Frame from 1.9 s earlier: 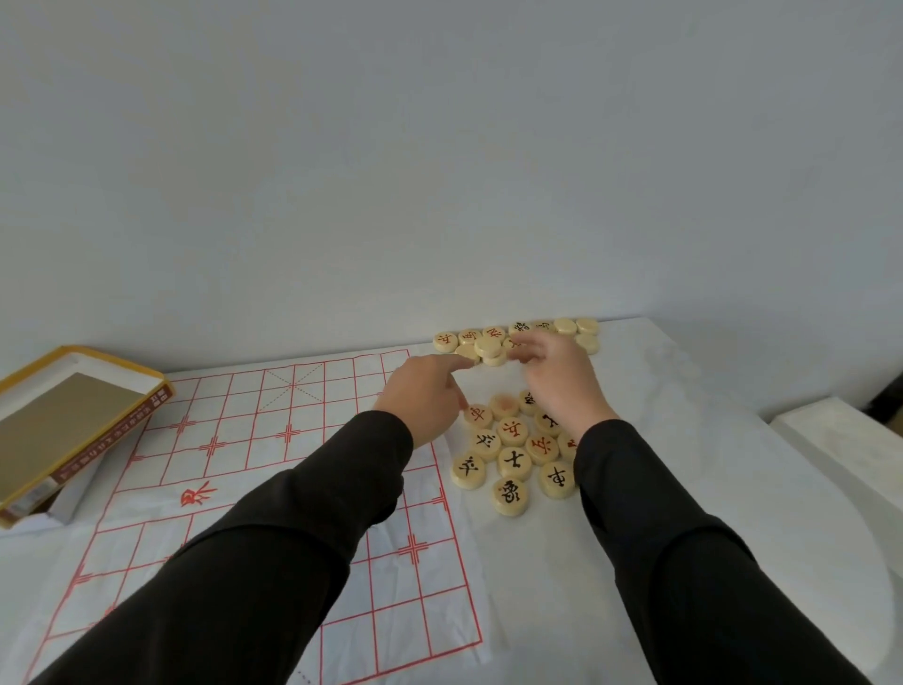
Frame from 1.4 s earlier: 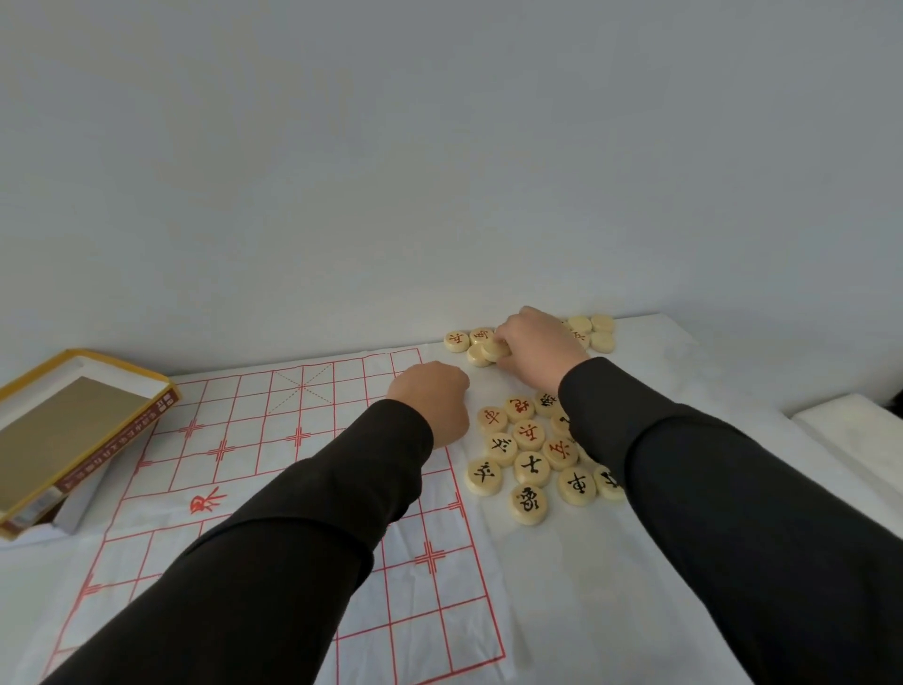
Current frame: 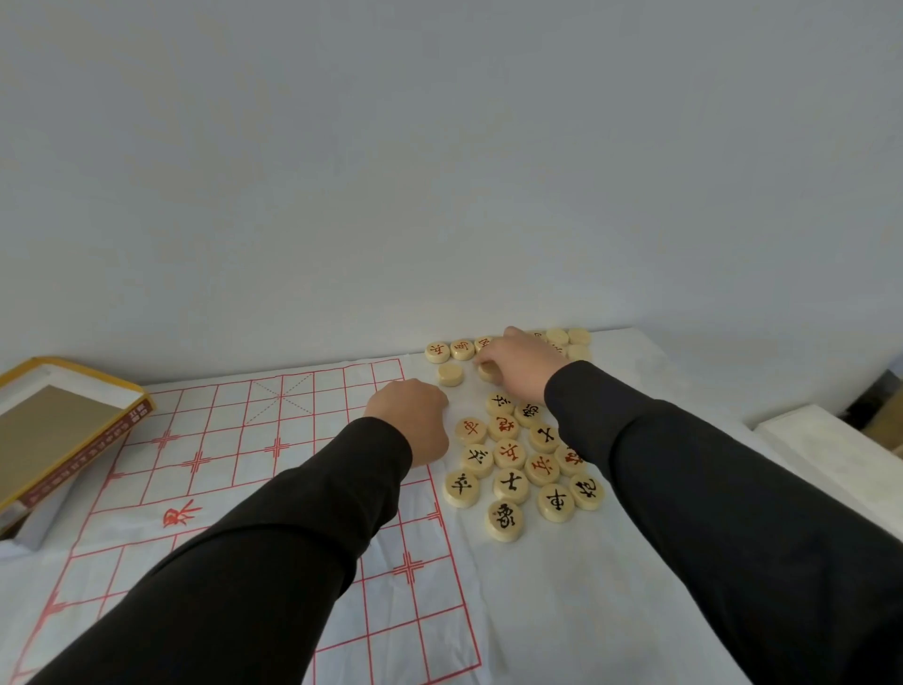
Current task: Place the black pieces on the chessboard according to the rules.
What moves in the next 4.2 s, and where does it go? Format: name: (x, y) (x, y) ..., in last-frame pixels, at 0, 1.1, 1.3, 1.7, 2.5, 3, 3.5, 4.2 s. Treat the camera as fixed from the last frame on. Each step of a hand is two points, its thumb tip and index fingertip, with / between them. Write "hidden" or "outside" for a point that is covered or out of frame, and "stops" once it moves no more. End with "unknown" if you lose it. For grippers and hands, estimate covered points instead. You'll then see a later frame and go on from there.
round wooden red chess piece: (488, 370) (506, 358) hidden hidden hidden hidden hidden hidden
round wooden black chess piece: (449, 374) (449, 374) (449, 374) (439, 376) (462, 395) (474, 403) (482, 404) (482, 404)
round wooden red chess piece: (437, 352) (437, 352) (437, 352) (437, 352) (437, 352) (437, 352) (433, 375) (421, 411)
round wooden red chess piece: (484, 345) (484, 345) (484, 345) (484, 345) (484, 345) (484, 345) (477, 354) (469, 367)
left hand: (431, 419)/(441, 398) (422, 417)/(443, 378) (403, 418)/(419, 366) (403, 422)/(383, 378) stops
right hand: (504, 369)/(470, 356) (537, 370)/(503, 358) (492, 351)/(474, 348) (443, 368)/(454, 374) (468, 395)/(453, 393) (486, 385)/(456, 390) (474, 369)/(438, 329) (505, 378)/(464, 329)

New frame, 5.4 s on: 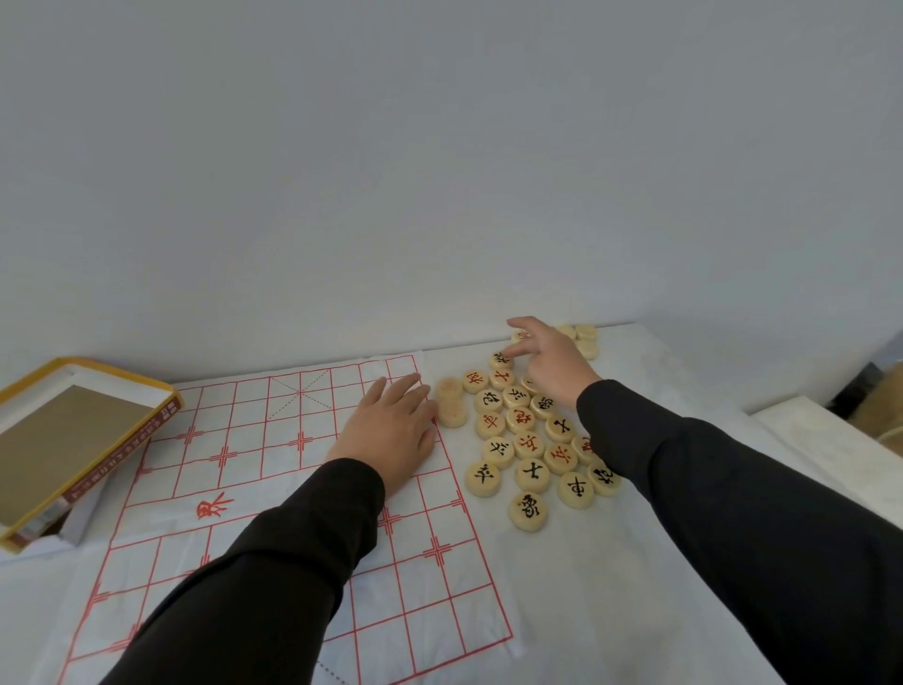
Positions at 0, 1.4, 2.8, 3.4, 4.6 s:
round wooden black chess piece: (501, 359) (561, 370) stops
round wooden red chess piece: hidden (531, 342) (531, 342) (525, 340) (512, 345)
left hand: (440, 415)/(444, 383) (509, 424)/(493, 386) (523, 403)/(490, 363) (515, 421)/(476, 381) (454, 462)/(437, 418)
right hand: (540, 364)/(510, 321) (603, 417)/(573, 377) (557, 374)/(538, 333) (543, 352)/(521, 328) (564, 457)/(590, 413)

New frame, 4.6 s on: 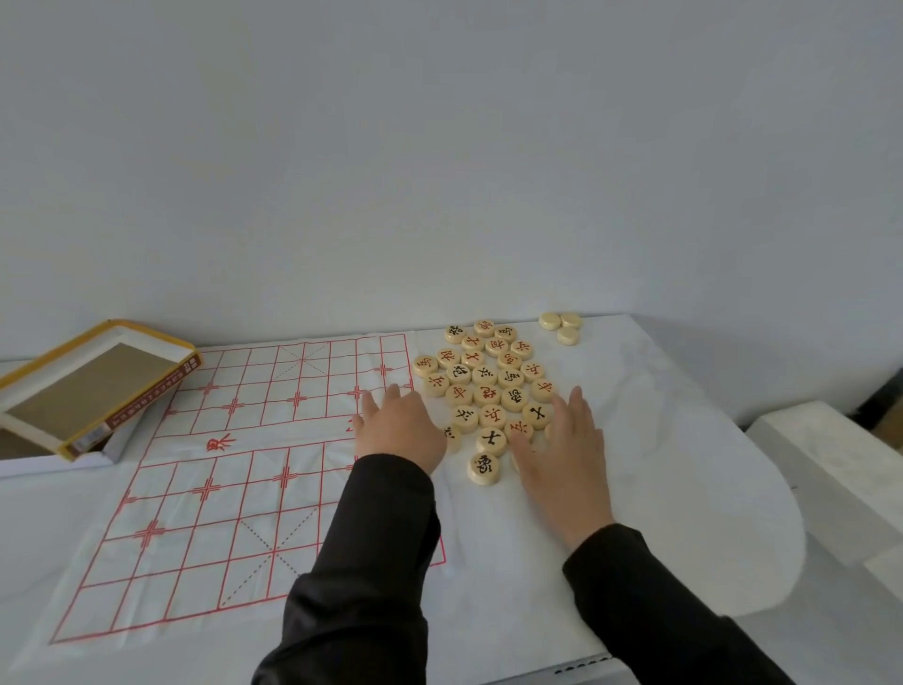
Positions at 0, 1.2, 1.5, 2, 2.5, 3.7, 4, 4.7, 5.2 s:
round wooden black advisor piece: (491, 441) (476, 415) stops
round wooden black elephant piece: (484, 468) (480, 437) (480, 428) stops
round wooden black chess piece: (567, 335) (567, 335) (567, 335) (567, 335) (564, 331) (556, 361) stops
round wooden black chess piece: (549, 321) (549, 321) (549, 321) (549, 321) (549, 321) (549, 321) (549, 321) (551, 337) (570, 335)
left hand: (420, 422)/(412, 385) (447, 407)/(439, 376) (417, 405)/(403, 360) (425, 405)/(419, 356) (488, 388)/(474, 356) (495, 395)/(483, 360) stops
right hand: (518, 423)/(551, 388) (464, 442)/(501, 364) (498, 394)/(525, 358) (511, 373)/(539, 354) (558, 334)/(562, 321) (576, 367)/(564, 360) (568, 345)/(561, 320) (554, 329)/(553, 337) (575, 341)/(573, 329)

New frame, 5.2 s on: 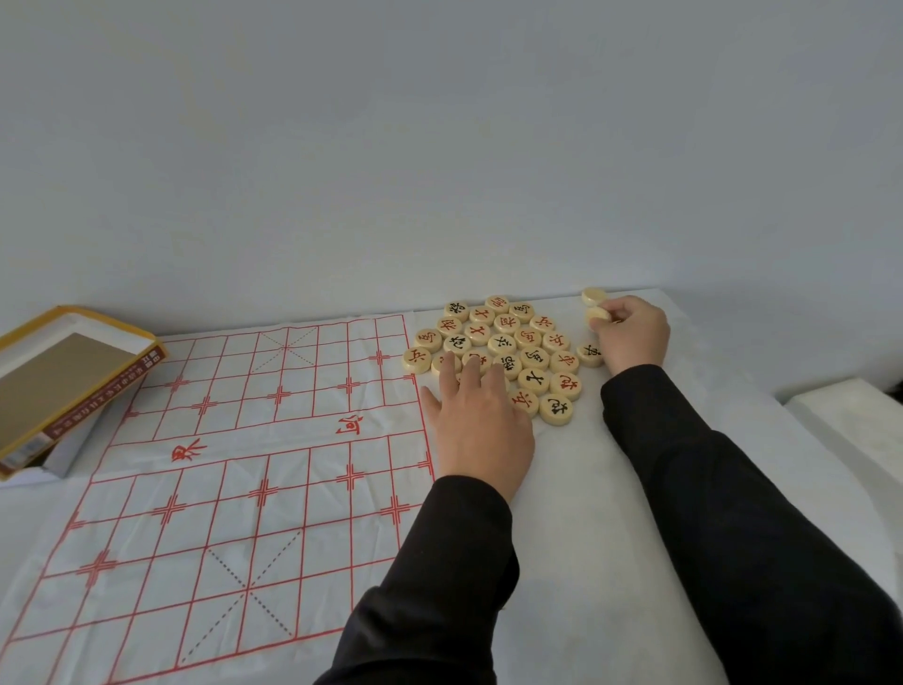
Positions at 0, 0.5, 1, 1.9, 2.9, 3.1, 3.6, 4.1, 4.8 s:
round wooden black chess piece: (598, 315) (569, 328) stops
round wooden black chess piece: (594, 297) (594, 297) (592, 293) (613, 325) (520, 297) (520, 297) (554, 287) (550, 311) (550, 311)
left hand: (509, 393)/(497, 352) (509, 392)/(496, 350) (500, 391)/(486, 350) (501, 388)/(492, 344) (454, 384)/(424, 342) (456, 380)/(426, 339) (462, 379)/(433, 335) (412, 372)/(389, 341) (385, 470)/(376, 414)
right hand: (601, 321)/(599, 307) (621, 297)/(602, 296) (587, 294)/(586, 292) (615, 323)/(613, 320) (599, 283)/(586, 278) (544, 291)/(536, 282) (557, 286)/(552, 289) (597, 313)/(598, 306) (427, 432)/(419, 377)

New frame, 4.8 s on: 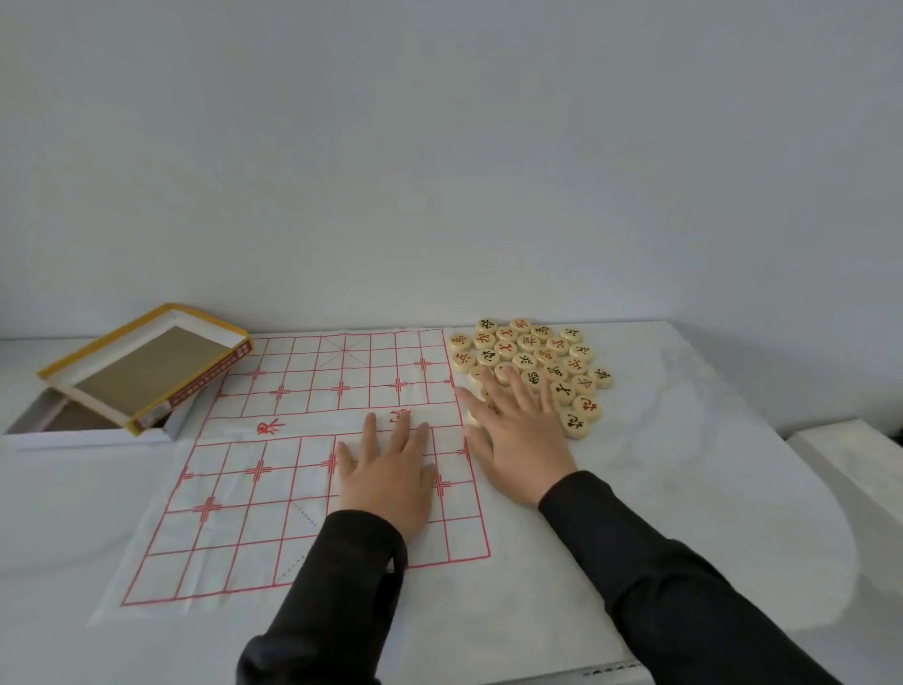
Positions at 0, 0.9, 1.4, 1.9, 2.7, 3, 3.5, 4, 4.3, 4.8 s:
round wooden black soldier piece: (492, 406) (492, 406) (492, 406) (492, 406) (488, 414) (451, 437) (456, 448) stops
left hand: (430, 453)/(423, 408) (387, 504)/(373, 439) (412, 505)/(397, 434) (378, 493)/(368, 420) (380, 498)/(373, 429) (381, 506)/(381, 437) (383, 540)/(391, 471) (386, 539)/(391, 470) (403, 532)/(401, 466) (412, 536)/(410, 464)
right hand: (468, 424)/(460, 380) (424, 457)/(446, 415) (523, 444)/(527, 425) (526, 431)/(533, 400) (496, 416)/(494, 424) (448, 437)/(453, 423) (462, 453)/(440, 434) (454, 443)/(448, 404) (523, 416)/(539, 390) (513, 404)/(533, 386)

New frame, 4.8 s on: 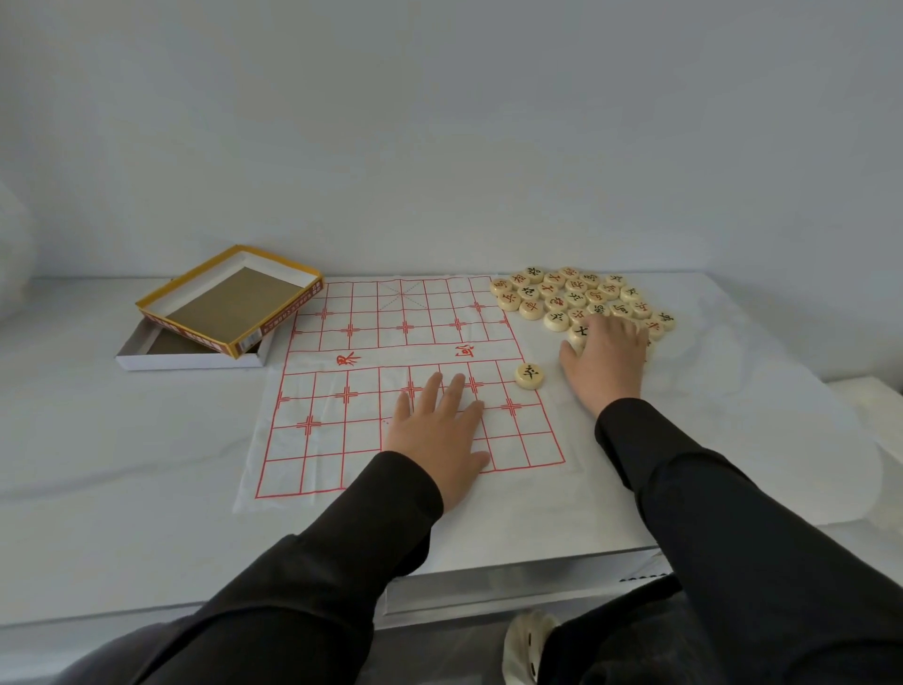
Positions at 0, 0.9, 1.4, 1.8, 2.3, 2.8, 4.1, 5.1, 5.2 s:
round wooden black advisor piece: (578, 335) (578, 325) (506, 366) (472, 444) (461, 462) (461, 466) hidden (471, 473) (471, 473)
round wooden black elephant piece: (589, 354) (589, 354) (589, 354) (589, 354) (589, 354) (589, 354) (589, 354) (567, 360) (568, 361)
left hand: (490, 446)/(482, 389) (480, 442)/(473, 386) (422, 450)/(415, 399) (414, 465)/(407, 414) (412, 464)/(407, 411) (409, 460)/(403, 409) (522, 400)/(516, 354) (515, 405)/(508, 350) (513, 404)/(506, 350)
right hand: (568, 341)/(586, 326) (576, 326)/(589, 322) (490, 365)/(492, 350) (447, 442)/(455, 425) (433, 463)/(442, 438) (434, 463)/(443, 418) (600, 383)/(627, 334) (553, 365)/(560, 340) (554, 364)/(557, 350)

